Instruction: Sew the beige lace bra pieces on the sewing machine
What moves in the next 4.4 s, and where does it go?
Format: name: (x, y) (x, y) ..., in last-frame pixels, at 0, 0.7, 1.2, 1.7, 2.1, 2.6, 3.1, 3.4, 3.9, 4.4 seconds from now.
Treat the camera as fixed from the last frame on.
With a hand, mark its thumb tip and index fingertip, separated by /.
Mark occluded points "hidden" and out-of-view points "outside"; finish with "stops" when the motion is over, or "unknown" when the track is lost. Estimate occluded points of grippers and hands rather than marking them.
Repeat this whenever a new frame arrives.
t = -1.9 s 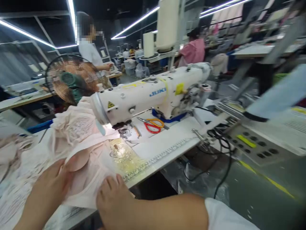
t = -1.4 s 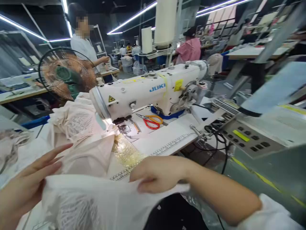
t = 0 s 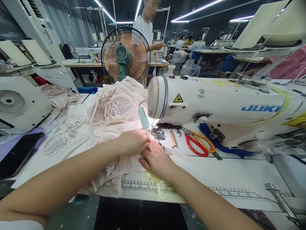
beige lace bra piece: (114, 160) (114, 155) (115, 151) (112, 141) (113, 138) (114, 132) (113, 132) (111, 133) (110, 132) (97, 143)
beige lace bra piece: (60, 141) (60, 141) (60, 141) (60, 141) (60, 141) (60, 141) (60, 141) (60, 141) (60, 141) (67, 143)
left hand: (146, 142)/(145, 142) (149, 149)/(149, 140) (149, 148)/(149, 139) (148, 147)/(145, 150) (146, 147)/(151, 146) (146, 136)/(149, 138) (138, 137)/(139, 138) (118, 161)/(120, 150) (119, 156)/(123, 147) (56, 143)/(53, 142)
right hand: (140, 158)/(138, 148) (153, 167)/(150, 154) (155, 164)/(152, 152) (155, 163)/(152, 149) (154, 163)/(151, 150) (154, 163)/(151, 150) (154, 164)/(150, 151) (154, 164)/(149, 153) (152, 166)/(150, 155) (152, 167)/(150, 157)

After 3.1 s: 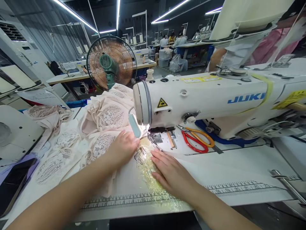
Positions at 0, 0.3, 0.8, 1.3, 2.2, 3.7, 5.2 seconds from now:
beige lace bra piece: (104, 148) (104, 149) (106, 145) (105, 136) stops
beige lace bra piece: (53, 163) (53, 163) (53, 163) (62, 166) outside (121, 184) (112, 159)
left hand: (133, 147)/(136, 147) (117, 176)/(118, 163) (118, 171)/(120, 160) (49, 169)/(46, 168) outside (99, 169)/(104, 163) (152, 164)/(151, 152)
right hand: (155, 172)/(149, 159) (154, 172)/(148, 161) (153, 175)/(149, 163) (153, 176)/(150, 164) (154, 174)/(151, 167) (145, 183)/(158, 186) (157, 192)/(149, 186)

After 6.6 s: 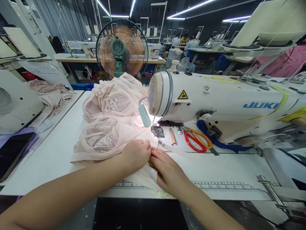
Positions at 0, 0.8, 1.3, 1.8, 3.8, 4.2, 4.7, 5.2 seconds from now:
beige lace bra piece: (112, 141) (114, 142) (114, 144) (115, 142) (110, 156) (114, 159) (114, 156) (109, 155)
left hand: (145, 150)/(146, 151) (137, 147)/(147, 144) (135, 144)/(146, 142) (135, 140)/(145, 140) (94, 132)/(93, 136) (135, 132)/(138, 127) (144, 121)/(142, 123) (149, 150)/(150, 138)
right hand: (160, 170)/(144, 157) (163, 169)/(152, 168) (162, 170)/(152, 168) (162, 169)/(152, 168) (174, 163)/(167, 165) (159, 145)/(154, 147) (141, 153)/(141, 142) (146, 154)/(142, 143)

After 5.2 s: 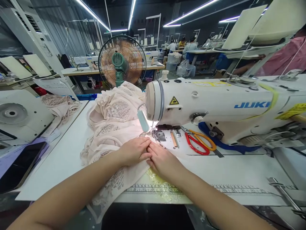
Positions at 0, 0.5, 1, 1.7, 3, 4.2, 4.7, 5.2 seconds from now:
beige lace bra piece: (112, 160) (115, 160) (116, 158) (113, 154) (111, 146) (116, 140) (114, 138) (113, 139)
left hand: (150, 154)/(151, 142) (152, 150)/(151, 141) (152, 148)/(151, 139) (153, 149)/(149, 147) (149, 140)/(151, 141) (145, 133)/(145, 136) (140, 129)/(144, 130) (138, 129)/(143, 128)
right hand: (148, 158)/(144, 147) (158, 163)/(155, 154) (159, 162)/(154, 155) (159, 161)/(153, 152) (159, 161)/(153, 152) unknown

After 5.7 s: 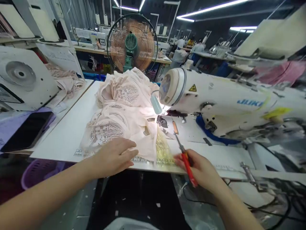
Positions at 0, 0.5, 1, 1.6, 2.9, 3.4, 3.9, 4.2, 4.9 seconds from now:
beige lace bra piece: (117, 131) (122, 139) (122, 150) (132, 221) (129, 227) (133, 224) (146, 210) (145, 206) (142, 201)
red and orange scissors: (185, 161) (162, 135) (198, 158) outside (178, 216) (176, 205) (185, 216) (183, 217) (177, 211)
left hand: (130, 156)/(134, 152) (103, 123)/(100, 115) (83, 131)/(74, 129) (76, 228)/outside (152, 222)/(148, 222) (156, 218)/(151, 205) (155, 205)/(152, 205) (158, 205)/(156, 210) (156, 203)/(152, 195)
right hand: (176, 157)/(182, 160) (157, 139)/(162, 137) (178, 160)/(179, 154) outside outside/(181, 215) (172, 215)/(167, 209) (168, 216)/(174, 215) (167, 220)/(173, 218) (163, 208)/(169, 209)

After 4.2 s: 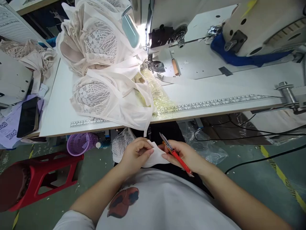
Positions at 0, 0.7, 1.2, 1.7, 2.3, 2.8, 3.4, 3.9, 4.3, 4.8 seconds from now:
beige lace bra piece: (141, 152) (138, 149) (138, 151) (143, 151) (149, 153) (155, 158) (156, 164) (168, 161) (165, 160) (163, 159)
red and orange scissors: (175, 154) (170, 151) (170, 149) (176, 151) (190, 154) (185, 158) (200, 151) (213, 159) (214, 158) (212, 157)
left hand: (153, 150)/(151, 153) (151, 148)/(147, 143) (153, 149)/(154, 153) (143, 143)/(143, 151) (142, 154)/(146, 151) (164, 153)/(162, 160) (164, 144)/(156, 154) (171, 143)/(167, 154) (170, 142)/(163, 152) (169, 141)/(160, 150)
right hand: (161, 158)/(169, 155) (157, 151)/(165, 150) (156, 149)/(162, 152) (163, 155)/(164, 150) (174, 150)/(174, 146) (169, 157)/(169, 151) (174, 156)/(174, 151) (203, 178)/(213, 165) (201, 177)/(221, 163) (199, 172)/(221, 162)

